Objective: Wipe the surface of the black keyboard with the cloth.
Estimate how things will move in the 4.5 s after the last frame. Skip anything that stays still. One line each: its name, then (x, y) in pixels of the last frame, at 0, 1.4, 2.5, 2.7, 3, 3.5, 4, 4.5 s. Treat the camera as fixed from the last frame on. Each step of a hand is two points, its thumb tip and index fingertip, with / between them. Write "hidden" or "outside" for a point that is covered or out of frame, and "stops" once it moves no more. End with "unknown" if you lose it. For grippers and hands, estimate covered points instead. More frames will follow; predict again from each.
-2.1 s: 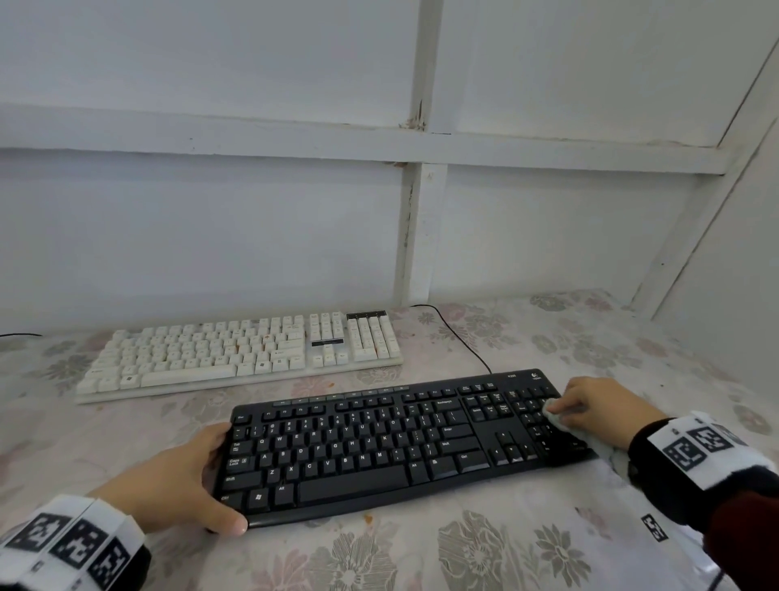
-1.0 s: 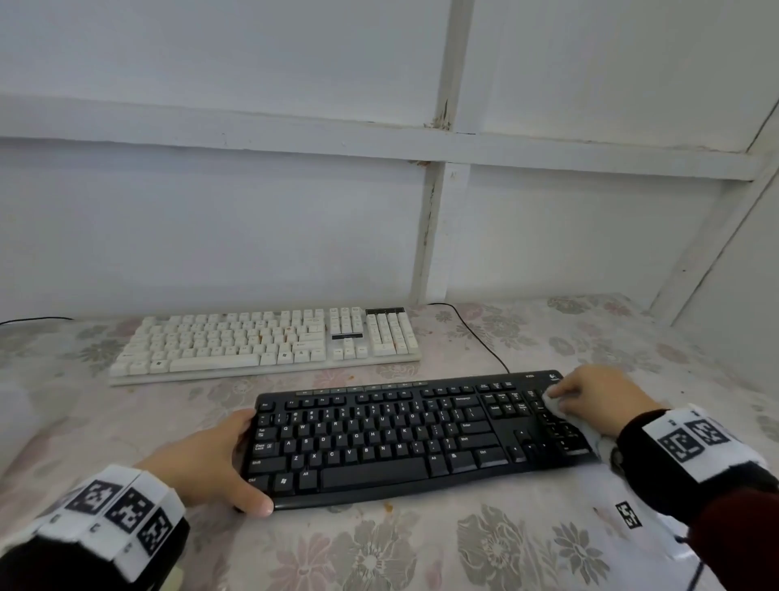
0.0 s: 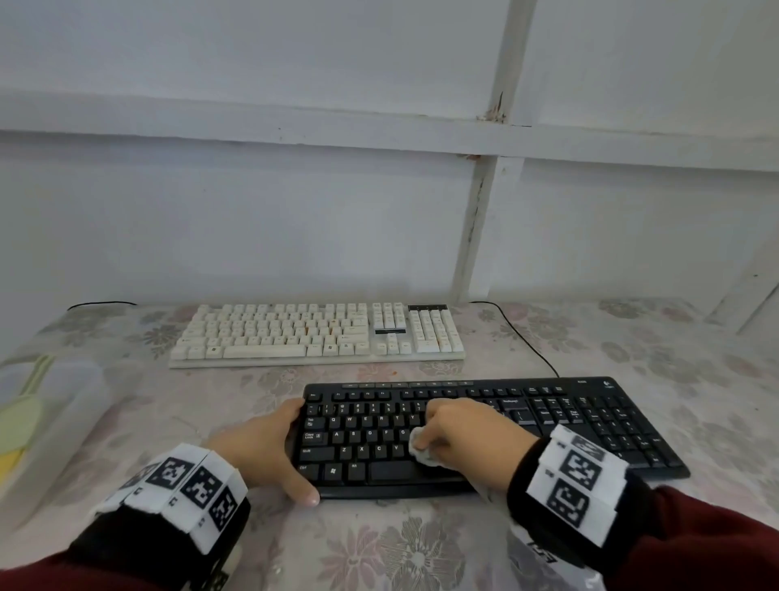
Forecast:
grey cloth: (425, 450) (340, 453) (433, 456) (462, 455) (527, 452) (441, 456) (520, 455) (451, 457)
right hand: (426, 438)/(422, 441) (324, 432)/(314, 445) (433, 441)/(424, 454) (461, 441)/(461, 457) (516, 437)/(518, 446) (431, 435)/(414, 434) (520, 445)/(519, 445) (435, 437)/(419, 432)

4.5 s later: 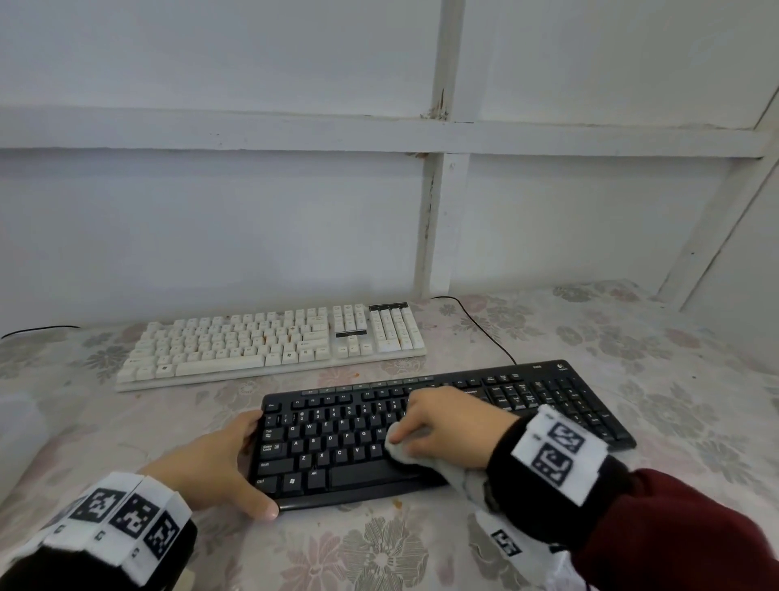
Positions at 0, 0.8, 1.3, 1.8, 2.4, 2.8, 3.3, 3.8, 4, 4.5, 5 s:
grey cloth: (410, 453) (527, 431) (572, 430) (614, 418) (564, 429) (612, 419) (520, 435) (603, 428) (608, 421) (290, 481) (288, 491)
left hand: (279, 522)/(275, 411) (280, 524)/(281, 412) (266, 536)/(281, 413) (273, 530)/(280, 410) (278, 525)/(278, 409) (276, 528)/(282, 415) (277, 529)/(281, 413) (280, 526)/(281, 411) (281, 525)/(282, 413) (272, 535)/(282, 416) (264, 544)/(281, 411)
right hand: (394, 435)/(379, 432) (516, 417)/(498, 413) (563, 420)/(551, 419) (613, 413)/(598, 407) (549, 421)/(540, 418) (605, 417)/(592, 412) (509, 425)/(497, 423) (593, 424)/(587, 421) (601, 417)/(591, 413) (284, 460)/(264, 467) (289, 469)/(288, 469)

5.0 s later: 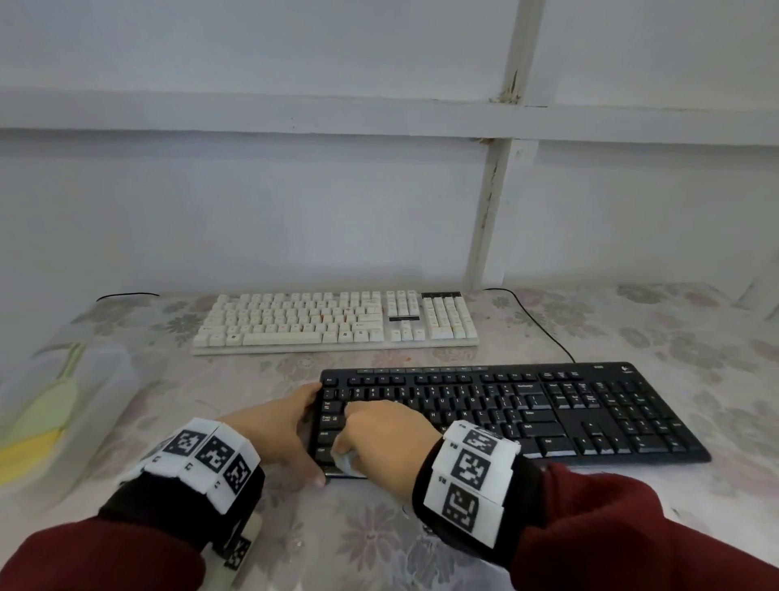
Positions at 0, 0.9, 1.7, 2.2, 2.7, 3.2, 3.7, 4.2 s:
grey cloth: (346, 461) (393, 441) (448, 451) (381, 437) (371, 460) (490, 449) (509, 446) (580, 444)
right hand: (348, 440)/(345, 440) (381, 416)/(397, 436) (443, 441)/(452, 453) (372, 420)/(383, 452) (380, 443)/(376, 448) (481, 442)/(479, 450) (513, 442)/(518, 461) (567, 436)/(570, 446)

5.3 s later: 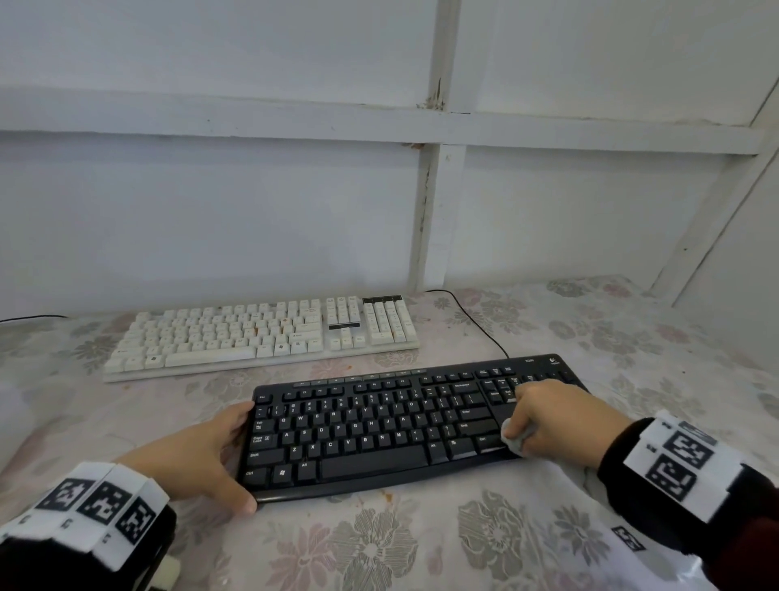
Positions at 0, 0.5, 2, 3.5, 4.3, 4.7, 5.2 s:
grey cloth: (517, 440) (459, 449) (526, 433) (606, 425) (590, 425) (629, 418) (616, 418)
right hand: (506, 421)/(505, 434) (453, 440)/(452, 453) (517, 440)/(503, 435) (604, 433)/(588, 425) (581, 440)/(575, 445) (619, 421)/(600, 411) (606, 421)/(587, 409)

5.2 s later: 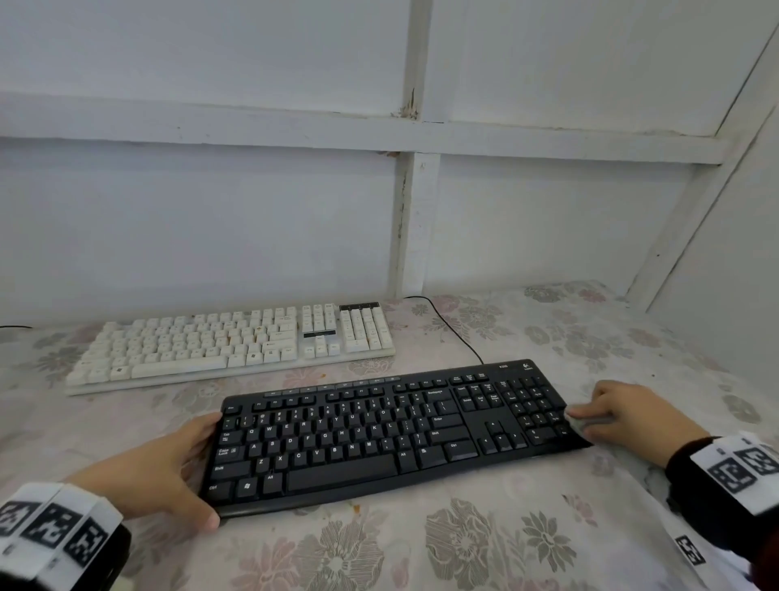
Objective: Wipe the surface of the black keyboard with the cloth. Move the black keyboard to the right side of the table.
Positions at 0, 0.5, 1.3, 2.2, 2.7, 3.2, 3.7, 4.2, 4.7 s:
grey cloth: (585, 423) (607, 440) (593, 392) (17, 426) outside outside outside outside outside
left hand: (210, 547)/(238, 411) (214, 544)/(240, 412) (226, 520)/(235, 431) outside outside outside outside outside outside
right hand: (575, 426)/(558, 415) (564, 396)/(553, 389) (561, 360)/(546, 346) (30, 378)/(48, 342) outside outside outside outside outside

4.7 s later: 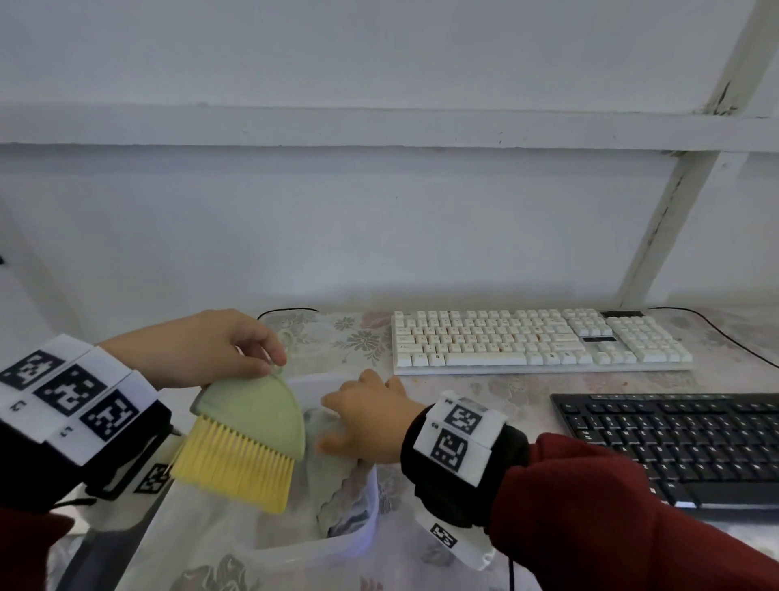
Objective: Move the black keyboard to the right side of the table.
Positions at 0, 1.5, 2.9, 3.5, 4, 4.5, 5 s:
black keyboard: (712, 446) (712, 446) (733, 454) (724, 459) outside outside outside
grey cloth: (337, 475) (311, 534) hidden hidden hidden hidden hidden
green hand brush with yellow bristles: (247, 430) (301, 453) hidden hidden hidden hidden hidden
left hand: (272, 366)/(288, 365) (295, 414)/(315, 392) (713, 522)/(634, 420) (659, 521)/(648, 443) outside/(688, 400) outside/(715, 341) (761, 367)/(683, 320)
right hand: (318, 437)/(341, 420) (323, 513)/(335, 418) outside outside outside outside outside

